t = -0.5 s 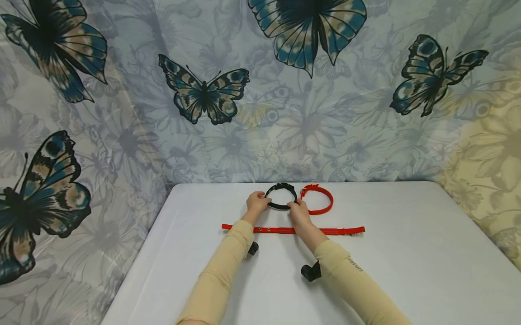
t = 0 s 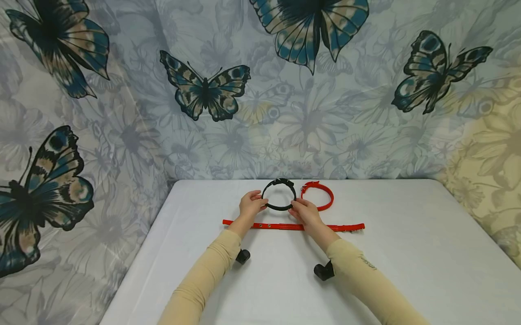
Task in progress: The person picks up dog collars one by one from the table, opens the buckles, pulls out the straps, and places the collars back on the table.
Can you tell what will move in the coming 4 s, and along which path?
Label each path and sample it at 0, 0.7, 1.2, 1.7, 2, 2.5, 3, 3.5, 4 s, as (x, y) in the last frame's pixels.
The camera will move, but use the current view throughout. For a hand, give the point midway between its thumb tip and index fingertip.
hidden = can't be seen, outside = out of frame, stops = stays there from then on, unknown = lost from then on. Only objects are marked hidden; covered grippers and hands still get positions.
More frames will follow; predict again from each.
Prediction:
black dog collar: (279, 194) (288, 221) (290, 246) (291, 260) stops
left hand: (271, 196) (283, 231) (283, 261) (284, 274) (284, 275) (284, 275) (282, 272) stops
right hand: (303, 201) (312, 230) (313, 258) (314, 269) (314, 270) (313, 269) (314, 269) (315, 267) (315, 265)

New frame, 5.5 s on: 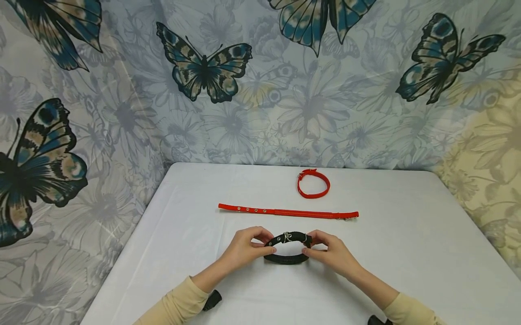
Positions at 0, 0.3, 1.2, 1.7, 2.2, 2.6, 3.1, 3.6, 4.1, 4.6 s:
left hand: (282, 246) (281, 247) (286, 241) (289, 242) (290, 242) (296, 241) (298, 241) (297, 239) (295, 238) (300, 241)
right hand: (310, 248) (309, 248) (305, 243) (303, 242) (300, 240) stops

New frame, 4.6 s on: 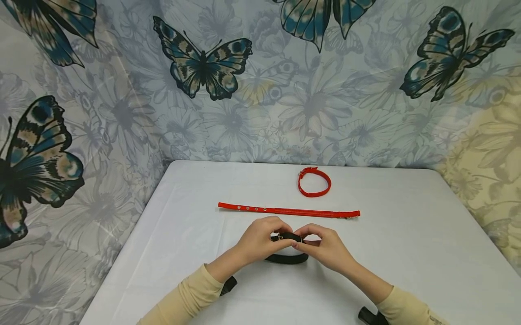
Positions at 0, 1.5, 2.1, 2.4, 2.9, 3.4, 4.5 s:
black dog collar: (287, 248) (287, 247) (287, 249) (287, 255) (290, 256) (291, 258) (292, 260)
left hand: (301, 242) (295, 234) (300, 234) (296, 228) stops

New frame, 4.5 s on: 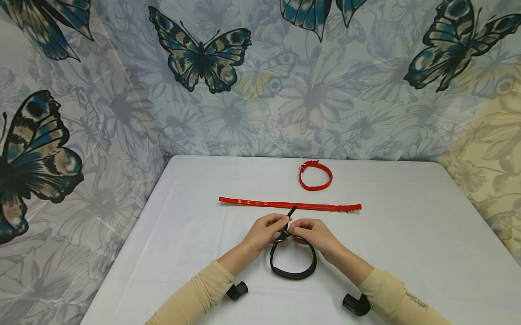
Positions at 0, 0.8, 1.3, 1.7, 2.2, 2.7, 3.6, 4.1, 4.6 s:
left hand: (296, 220) (289, 239) (289, 238) (288, 238) (290, 239) (290, 238) (291, 237) stops

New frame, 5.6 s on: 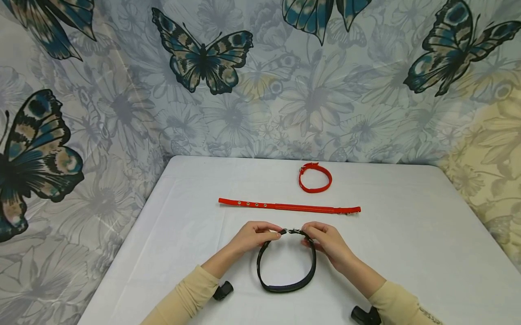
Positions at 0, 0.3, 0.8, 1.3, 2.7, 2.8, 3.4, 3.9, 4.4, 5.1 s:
black dog collar: (287, 262) (287, 262) (287, 265) (288, 255) (293, 229) stops
left hand: (288, 234) (284, 233) (274, 229) (250, 211) (239, 225) (238, 228) (236, 232) (261, 227) (296, 207) (307, 188)
right hand: (309, 229) (311, 230) (312, 237) (335, 225) (362, 232) (362, 235) (363, 238) (352, 225) (340, 207) (347, 183)

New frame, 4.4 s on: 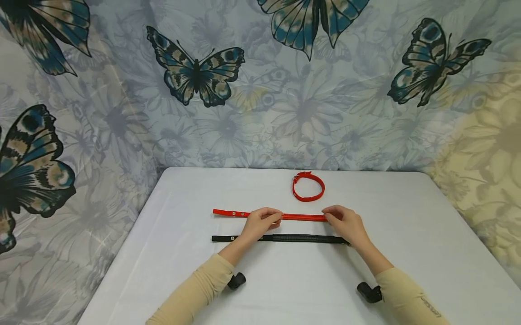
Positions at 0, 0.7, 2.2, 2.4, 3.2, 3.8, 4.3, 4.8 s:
red dog collar: (309, 187) (309, 187) (299, 191) (295, 196) (286, 220) (282, 248) (283, 259) (283, 259)
left hand: (289, 215) (300, 196) (293, 199) (288, 203) (274, 227) (269, 256) (268, 268) (269, 268)
right hand: (333, 213) (338, 190) (323, 196) (319, 201) (311, 225) (307, 253) (304, 261) (308, 262)

